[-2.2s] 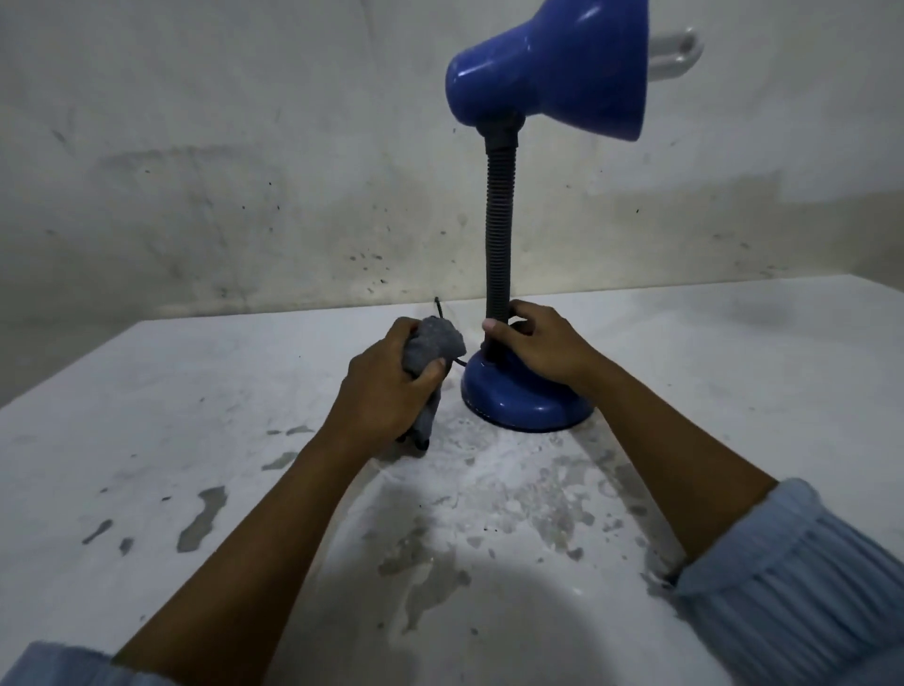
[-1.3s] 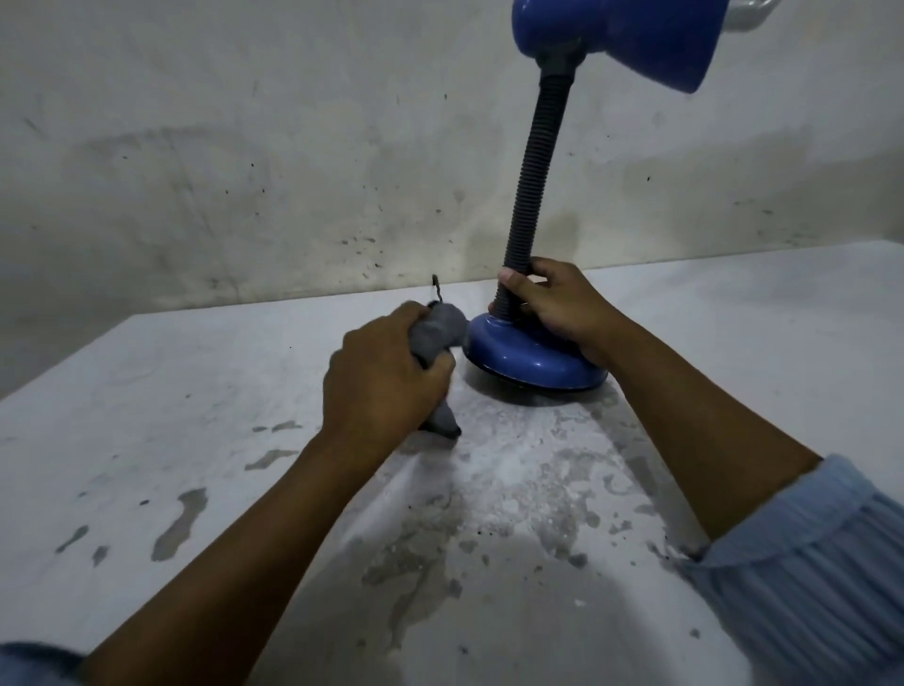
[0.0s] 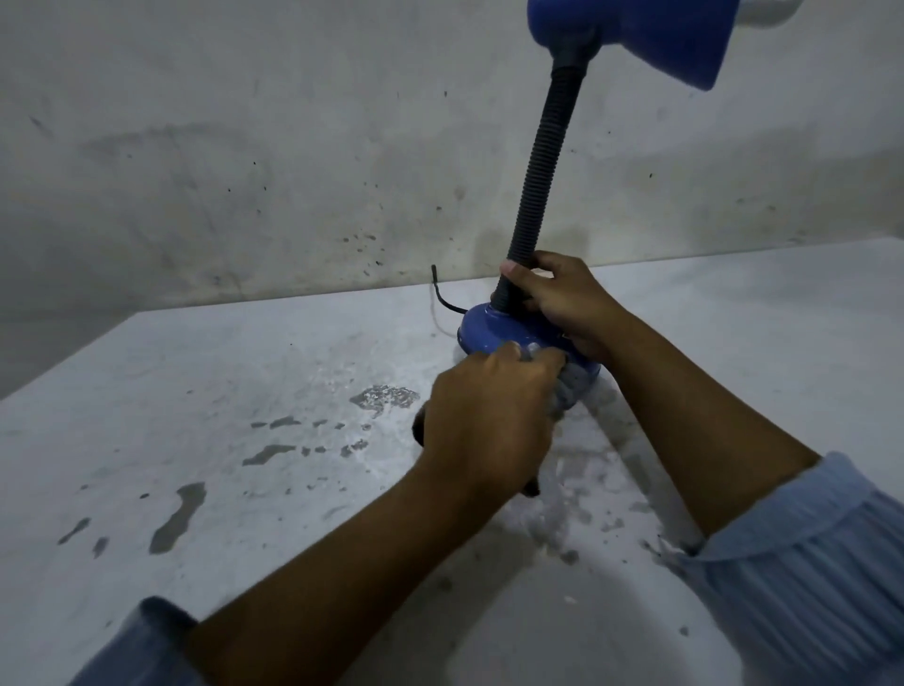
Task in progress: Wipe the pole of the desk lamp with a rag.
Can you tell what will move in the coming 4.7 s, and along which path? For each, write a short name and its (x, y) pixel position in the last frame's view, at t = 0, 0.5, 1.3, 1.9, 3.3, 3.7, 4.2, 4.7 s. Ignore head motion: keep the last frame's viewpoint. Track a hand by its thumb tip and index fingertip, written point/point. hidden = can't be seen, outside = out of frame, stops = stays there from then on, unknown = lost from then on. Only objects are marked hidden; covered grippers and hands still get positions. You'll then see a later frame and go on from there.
blue desk lamp: (540, 177) (555, 175) (491, 191) (494, 197) (525, 200) (530, 198) (548, 202) (544, 201)
gray rag: (568, 385) (546, 355) (436, 340) (434, 337) (396, 377) (496, 403) (433, 374) (403, 365)
left hand: (566, 371)/(561, 345) (556, 350)/(540, 301) (449, 329)/(428, 312) (445, 326)/(423, 300) (402, 370)/(386, 347) (503, 404)/(485, 337) (443, 375)/(420, 324) (419, 364)/(396, 327)
right hand: (499, 258)/(498, 271) (510, 249)/(507, 267) (470, 286)/(481, 289) (471, 289)/(496, 338) (473, 284)/(483, 308) (474, 284)/(486, 308) (484, 276)/(493, 302) (484, 276)/(491, 303)

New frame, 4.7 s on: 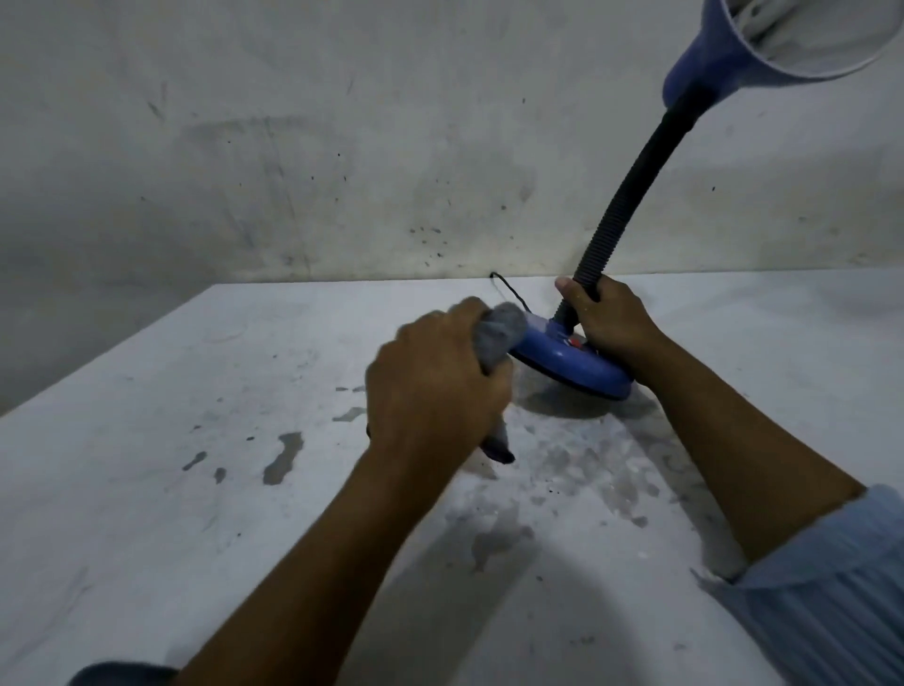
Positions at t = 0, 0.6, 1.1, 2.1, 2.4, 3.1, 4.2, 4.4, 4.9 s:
blue desk lamp: (621, 205) (615, 203) (570, 205) (549, 199) (549, 199) (549, 199) (548, 203) (551, 203) (559, 206)
gray rag: (496, 341) (631, 400) (434, 322) (496, 321) (568, 315) (476, 354) (566, 340) (562, 366) (756, 192)
left hand: (513, 340)/(490, 307) (634, 400)/(629, 336) (448, 308)/(425, 281) (407, 267)/(494, 273) (400, 276)/(448, 290) (404, 301)/(426, 320) (490, 350)/(489, 357) (495, 356)/(494, 360) (482, 238)/(479, 222)
right hand: (559, 271)/(561, 297) (553, 276)/(558, 301) (531, 293)/(547, 312) (459, 381)/(480, 264) (615, 330)/(572, 291) (508, 365)/(474, 352) (581, 358)/(560, 332) (586, 374)/(576, 364) (813, 204)/(739, 155)

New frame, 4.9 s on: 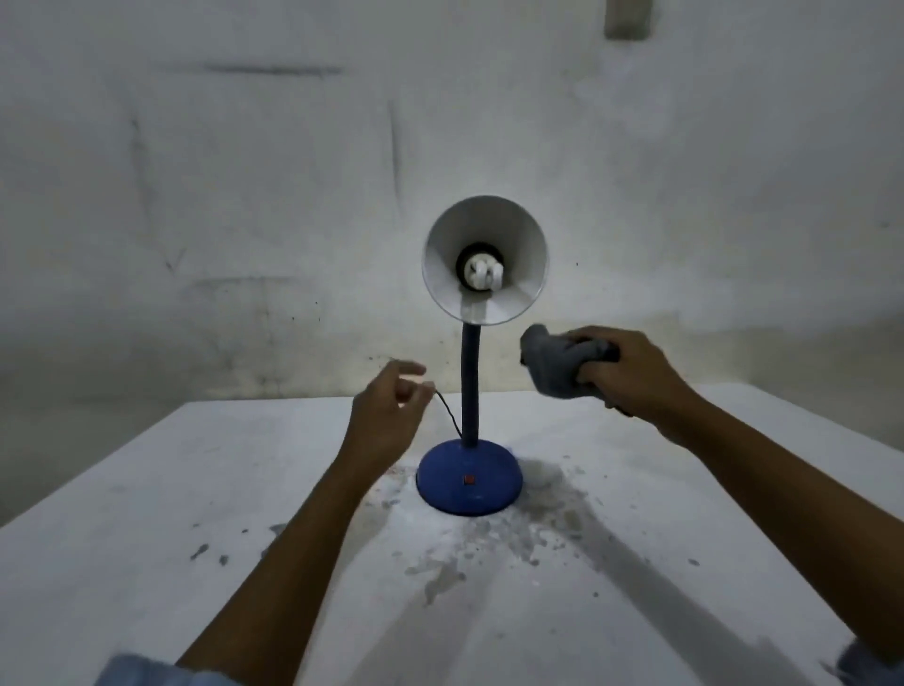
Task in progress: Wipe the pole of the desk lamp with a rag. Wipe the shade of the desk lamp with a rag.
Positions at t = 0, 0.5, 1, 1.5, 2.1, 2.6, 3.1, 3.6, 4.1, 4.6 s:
blue desk lamp: (470, 362) (472, 362) (470, 361) (473, 362) (469, 409) (471, 358) (483, 355) (476, 358) stops
gray rag: (559, 362) (510, 198) (515, 238) (478, 295) (443, 240) (454, 230) (551, 219) (634, 214) (602, 243) (541, 243)
left hand: (428, 379)/(426, 369) (434, 257)/(416, 247) (423, 260)/(417, 248) (432, 264)/(424, 256) (409, 276)/(431, 259) (442, 276)/(427, 256) (459, 265)/(441, 247) (435, 263)/(417, 247) (426, 247)/(421, 224) (424, 248)/(425, 230)
right hand: (583, 369)/(550, 345) (551, 233)/(523, 190) (523, 296)/(505, 246) (458, 295)/(520, 260) (443, 222)/(442, 230) (462, 193)/(458, 190) (553, 203)/(535, 194) (670, 217)/(641, 198) (609, 245)/(621, 229) (523, 275)/(532, 225)

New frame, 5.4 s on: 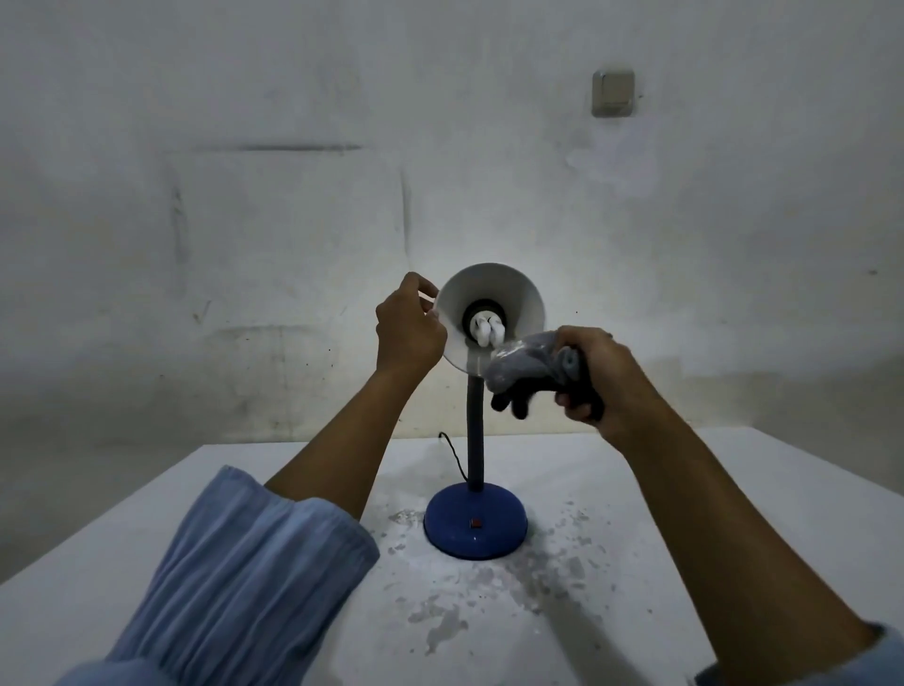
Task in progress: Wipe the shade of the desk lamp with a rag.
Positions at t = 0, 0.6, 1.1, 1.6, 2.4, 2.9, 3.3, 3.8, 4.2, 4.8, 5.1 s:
blue desk lamp: (475, 412) (477, 411) (478, 418) (473, 417) (474, 390) (477, 393) (475, 392) (467, 323) (468, 323) (449, 325) (466, 314)
gray rag: (538, 371) (554, 359) (515, 345) (561, 371) (531, 377) (537, 386) (522, 366) (436, 345) (438, 380) (454, 368) (429, 328)
left hand: (430, 310)/(432, 294) (432, 312)/(433, 293) (440, 316)/(443, 296) (412, 321)/(417, 300) (466, 325)/(410, 269) (447, 343)/(402, 264) (433, 333)/(381, 281) (415, 334)/(378, 318) (422, 337)/(390, 317) (426, 333)/(379, 317) (408, 278)/(376, 260)
right hand: (546, 348)/(544, 357) (568, 353)/(564, 340) (487, 355)/(532, 336) (597, 354)/(593, 361) (552, 368)/(532, 356) (545, 363)/(525, 361) (508, 357)/(538, 329) (430, 369)/(425, 328) (431, 376)/(430, 341) (451, 372)/(483, 326) (436, 351)/(437, 307)

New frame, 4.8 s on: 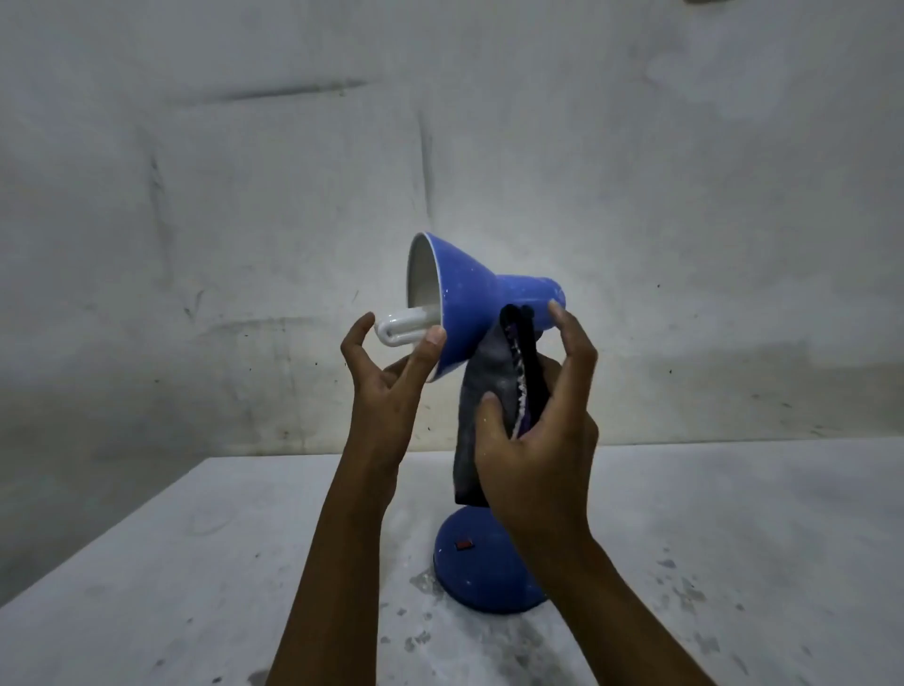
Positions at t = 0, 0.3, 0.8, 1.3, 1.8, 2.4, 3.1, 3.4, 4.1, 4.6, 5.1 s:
blue desk lamp: (487, 311) (515, 299) (521, 295) (524, 378) (517, 361) (526, 406) (529, 410) (527, 413) (525, 416) (527, 422) (525, 409)
gray rag: (497, 385) (454, 318) (479, 303) (534, 305) (524, 305) (534, 275) (561, 279) (459, 246) (457, 258) (496, 272) (530, 278)
left hand: (449, 327)/(381, 303) (416, 235)/(372, 215) (451, 222)/(418, 207) (467, 210)/(442, 219) (467, 221)/(440, 218) (448, 234)/(425, 212) (466, 242)/(429, 205) (484, 288)/(405, 207) (471, 290)/(428, 226) (469, 294)/(418, 224) (471, 289)/(418, 227)
right hand: (492, 390)/(546, 312) (466, 356)/(465, 284) (505, 353)/(490, 287) (546, 361)/(547, 289) (533, 373)/(534, 290) (549, 315)/(542, 255) (577, 289)/(554, 265) (476, 226)/(423, 192) (480, 244)/(408, 214) (526, 306)/(495, 249) (557, 312)/(536, 249)

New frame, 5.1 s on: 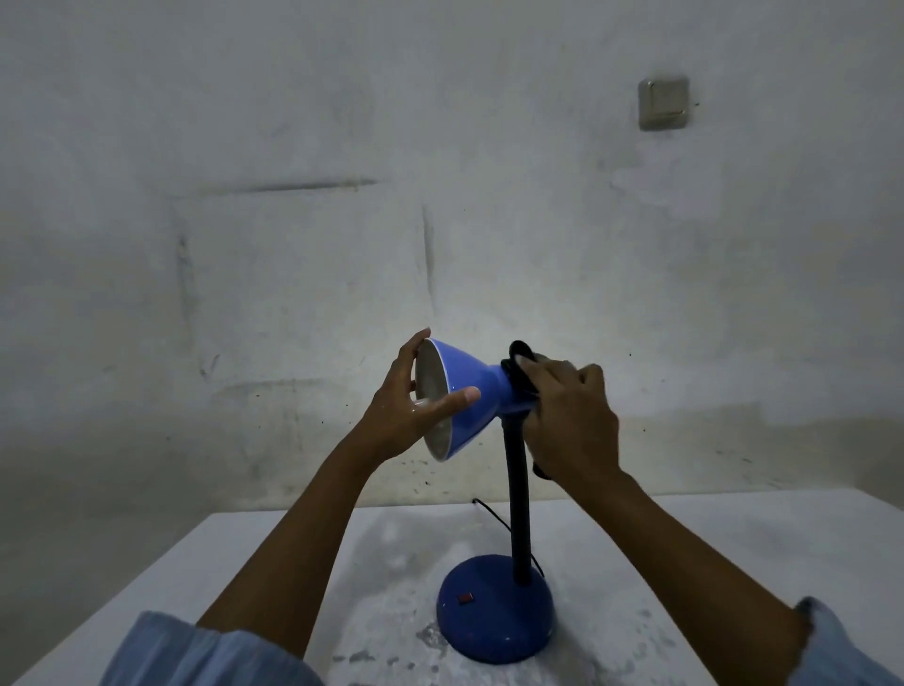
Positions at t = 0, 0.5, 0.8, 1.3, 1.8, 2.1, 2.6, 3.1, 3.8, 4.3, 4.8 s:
blue desk lamp: (517, 481) (520, 524) (495, 389) (520, 509) (518, 467) (518, 467) (518, 467) (497, 514) (496, 497) (551, 397) (530, 398)
gray rag: (520, 372) (533, 458) (501, 479) (596, 503) (550, 554) (484, 546) (430, 473) (468, 428) (489, 362) (516, 405) (550, 473)
left hand: (475, 389)/(428, 327) (480, 387)/(431, 328) (505, 376)/(437, 321) (594, 358)/(526, 313) (536, 364)/(494, 317) (421, 490)/(485, 528) (424, 439)/(441, 456) (458, 399)/(465, 392) (502, 368)/(485, 346) (528, 415)/(515, 400) (524, 418)/(540, 417)
right hand: (542, 401)/(524, 348) (546, 432)/(531, 412) (520, 436)/(506, 396) (589, 441)/(567, 424) (556, 539)/(532, 517) (486, 530)/(488, 495) (477, 428)/(599, 336) (556, 438)/(594, 338) (569, 437)/(590, 336) (563, 438)/(595, 337) (553, 436)/(589, 334)

